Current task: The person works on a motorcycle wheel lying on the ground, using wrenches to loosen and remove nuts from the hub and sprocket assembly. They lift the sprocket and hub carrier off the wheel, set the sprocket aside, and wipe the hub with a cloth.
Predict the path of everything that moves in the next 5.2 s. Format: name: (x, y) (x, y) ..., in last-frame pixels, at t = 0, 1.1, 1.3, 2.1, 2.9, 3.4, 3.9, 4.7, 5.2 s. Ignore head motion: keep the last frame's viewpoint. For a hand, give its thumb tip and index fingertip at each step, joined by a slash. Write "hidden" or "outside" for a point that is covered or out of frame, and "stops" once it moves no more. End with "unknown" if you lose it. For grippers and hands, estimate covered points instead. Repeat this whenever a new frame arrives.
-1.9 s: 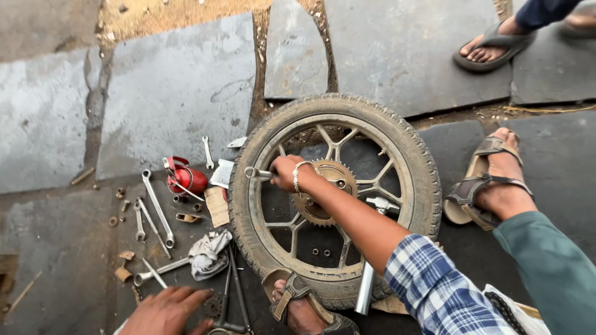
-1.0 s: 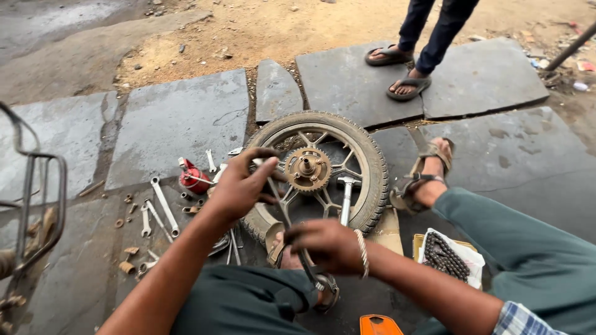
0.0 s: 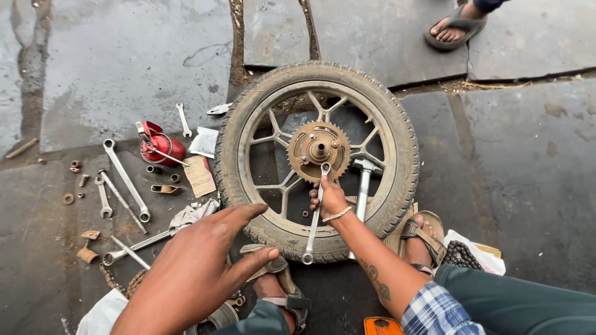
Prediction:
long silver double-ended ring wrench: (317, 213) (355, 218) (319, 211) (301, 196) (375, 157) (338, 217) (303, 199) (389, 149) (331, 219)
left hand: (277, 255)/(258, 210) (261, 272)/(248, 216) (263, 278)/(251, 222) (265, 271)/(255, 218) (261, 276)/(250, 226) (263, 290)/(252, 229) (268, 285)/(264, 224) (274, 289)/(266, 232) (280, 298)/(276, 236)
right hand: (322, 175)/(315, 186) (347, 172)/(345, 193) (334, 169)/(323, 184) (329, 163)/(309, 177) (344, 166)/(361, 165) (338, 182)/(333, 200) (329, 173)/(310, 185) (364, 139)/(371, 147) (329, 188)/(325, 207)

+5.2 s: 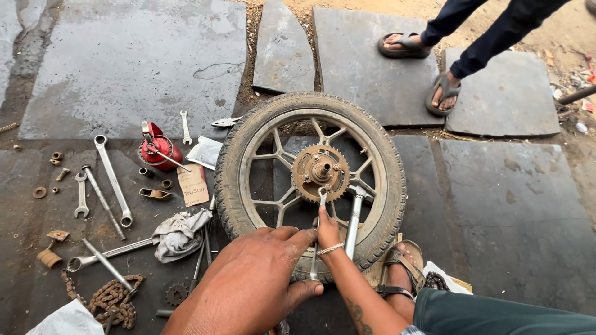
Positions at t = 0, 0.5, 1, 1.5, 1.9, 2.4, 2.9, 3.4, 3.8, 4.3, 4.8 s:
long silver double-ended ring wrench: (319, 236) (305, 219) (289, 203) (375, 179) (364, 168) (347, 227) (293, 199) (284, 177) (311, 217) (366, 175) (369, 203)
left hand: (316, 296)/(308, 238) (322, 290)/(318, 236) (332, 287)/(321, 239) (316, 285)/(306, 236) (320, 289)/(313, 237) (324, 285)/(314, 234) (324, 279)/(314, 230) (324, 274)/(319, 229) (323, 270)/(317, 228) (312, 267)/(305, 227) (321, 263)/(310, 221)
right hand: (321, 206)/(314, 224) (326, 196)/(310, 207) (319, 192)/(300, 191) (346, 178)/(364, 187) (334, 186)/(348, 179) (336, 191)/(337, 210) (327, 187)/(310, 188) (320, 179)/(302, 171) (328, 186)/(314, 199) (335, 184)/(351, 178) (343, 181)/(351, 196)

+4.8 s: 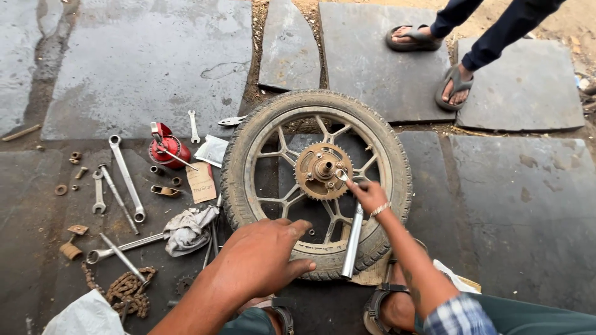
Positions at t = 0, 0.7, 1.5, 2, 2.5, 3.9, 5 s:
long silver double-ended ring wrench: (373, 205) (300, 218) (359, 214) (304, 219) (341, 229) (301, 217) (373, 188)
left hand: (312, 269)/(303, 225) (307, 257)/(296, 215) (317, 236)/(282, 164) (300, 212)/(285, 187) (302, 235)/(287, 198) (306, 246)/(303, 203) (308, 244)/(296, 205)
right hand: (347, 182)/(355, 197) (328, 191)/(312, 198) (344, 187)/(343, 206) (334, 194)/(314, 200) (335, 194)/(332, 211) (327, 192)/(312, 198) (338, 190)/(353, 188)

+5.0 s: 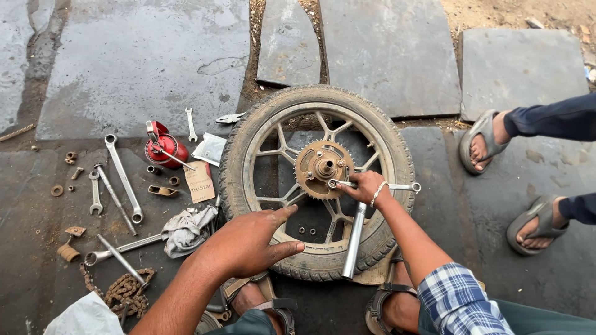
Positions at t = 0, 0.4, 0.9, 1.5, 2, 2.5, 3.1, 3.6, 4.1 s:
long silver double-ended ring wrench: (374, 186) (375, 185) (340, 229) (333, 222) (375, 178) (332, 204) (373, 191) (378, 146) (374, 189)
left hand: (302, 251)/(290, 207) (301, 253)/(291, 208) (306, 234)/(291, 180) (301, 248)/(293, 202) (305, 250)/(296, 206) stops
right hand: (337, 188)/(353, 185) (339, 186)/(354, 184) (334, 190)/(333, 207) (330, 181)/(325, 198) (336, 182)/(353, 182) (340, 167)/(333, 181) (358, 178)/(368, 198) (337, 169)/(350, 158) (345, 153)/(355, 167)

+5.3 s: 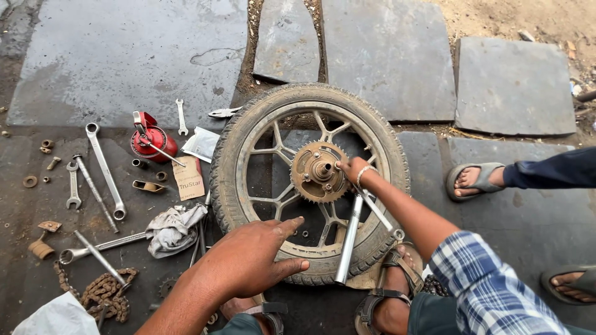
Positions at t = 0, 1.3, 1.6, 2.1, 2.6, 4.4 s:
long silver double-ended ring wrench: (369, 200) (380, 178) (367, 144) (378, 149) (356, 214) (348, 207)
left hand: (306, 269)/(297, 218) (303, 271)/(295, 223) (323, 276)/(313, 230) (315, 267)/(305, 222) (316, 266)/(306, 219) (307, 258)/(299, 209)
right hand: (336, 164)/(341, 177) (378, 185)/(373, 172) (367, 144)/(365, 149) (343, 172)/(358, 163) (345, 182)/(345, 196) (348, 199)/(345, 217)

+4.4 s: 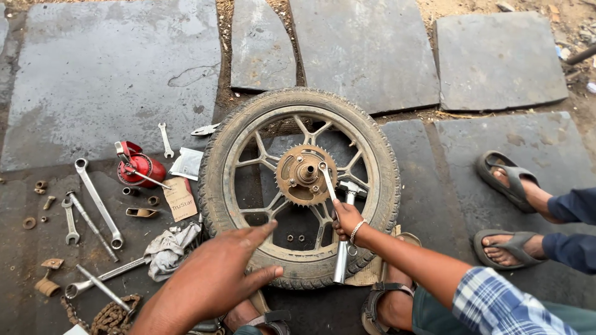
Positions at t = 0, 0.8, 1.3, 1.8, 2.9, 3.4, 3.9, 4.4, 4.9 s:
long silver double-ended ring wrench: (336, 207) (356, 144) (354, 208) (323, 205) (332, 215) (362, 139) (358, 133) (366, 189) (337, 202)
left hand: (278, 274)/(269, 222) (300, 284)/(304, 267) (318, 302)/(307, 245) (323, 306)/(317, 247) (320, 313)/(313, 254) unknown
right hand: (335, 199)/(335, 217) (332, 180)/(352, 166) (332, 167)/(334, 179) (334, 157)/(322, 173) (333, 195)/(328, 212) (355, 160)/(363, 137) (339, 181)/(354, 159) (339, 159)/(349, 175) (337, 157)/(333, 173)

